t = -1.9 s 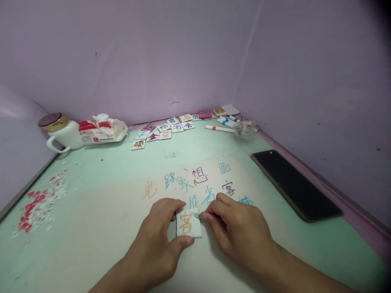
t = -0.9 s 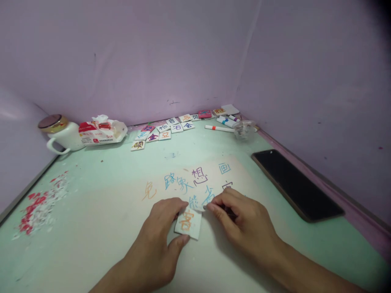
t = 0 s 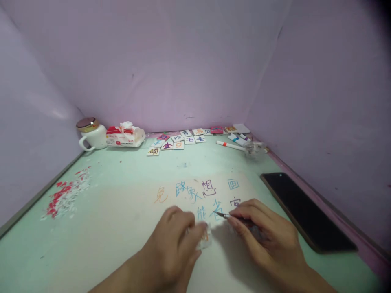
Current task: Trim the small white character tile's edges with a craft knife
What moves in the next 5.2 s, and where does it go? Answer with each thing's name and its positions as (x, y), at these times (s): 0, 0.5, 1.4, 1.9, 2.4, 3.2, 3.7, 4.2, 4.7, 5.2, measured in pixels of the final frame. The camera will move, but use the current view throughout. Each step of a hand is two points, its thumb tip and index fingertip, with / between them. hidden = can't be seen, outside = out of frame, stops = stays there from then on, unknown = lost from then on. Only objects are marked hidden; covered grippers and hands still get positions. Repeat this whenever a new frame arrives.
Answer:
white tile with orange character: (203, 237) (202, 230) (203, 232) (204, 232) (202, 231) (201, 229) stops
black craft knife: (241, 221) (237, 225) (230, 232) (230, 230) (231, 234) (238, 223) (239, 225) (237, 223) (237, 229) (233, 230)
left hand: (196, 248)/(208, 232) (196, 252)/(200, 213) (195, 244)/(203, 223) (196, 245)/(203, 224) (197, 243)/(203, 225) (194, 255)/(207, 237) unknown

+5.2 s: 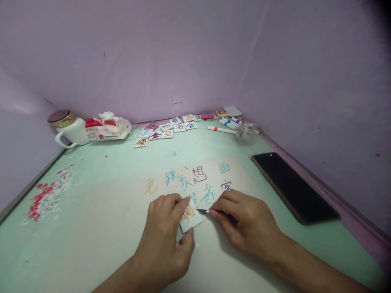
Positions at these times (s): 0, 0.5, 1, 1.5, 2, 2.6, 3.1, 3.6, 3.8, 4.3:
left hand: (185, 228)/(192, 202) (184, 229)/(193, 201) (182, 230)/(193, 202) (186, 226)/(191, 202) (188, 225)/(189, 200) (172, 229)/(188, 199) (175, 227)/(189, 203) (181, 225)/(186, 204) stops
right hand: (216, 211)/(211, 215) (218, 214)/(214, 219) (220, 216)/(219, 223) (216, 213)/(215, 220) (216, 214)/(215, 222) (216, 215)/(214, 222) (215, 215)/(212, 223) (214, 214)/(213, 222) (214, 215)/(214, 225) (216, 216)/(216, 228)

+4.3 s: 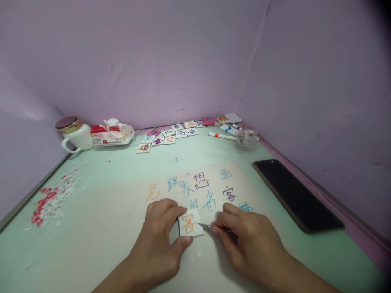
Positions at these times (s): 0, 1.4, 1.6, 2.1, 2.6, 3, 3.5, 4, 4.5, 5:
black craft knife: (225, 230) (225, 223) (225, 228) (223, 221) (225, 220) (226, 220) (222, 220) (223, 222) (225, 228) (225, 224)
left hand: (183, 233)/(186, 213) (181, 237)/(196, 212) stops
right hand: (218, 224)/(218, 236) (217, 218)/(215, 226) (217, 222)/(217, 232) (214, 217)/(214, 225) (216, 218)/(218, 226) (217, 219)/(216, 226) (214, 216)/(213, 224) (215, 218)/(216, 227) (217, 223)/(217, 232) (217, 219)/(216, 227)

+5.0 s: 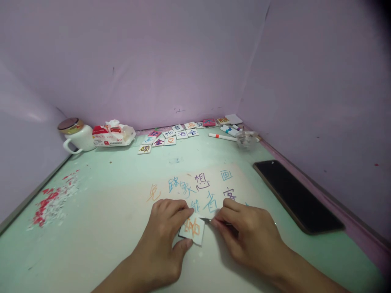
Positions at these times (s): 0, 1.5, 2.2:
white tile with orange character: (192, 229) (192, 231) (187, 241)
black craft knife: (225, 225) (227, 229) (239, 207)
left hand: (183, 237)/(196, 214) (192, 244)/(196, 212) (175, 237)/(197, 224)
right hand: (218, 220)/(217, 228) (219, 225)/(219, 234) (225, 202)/(228, 213)

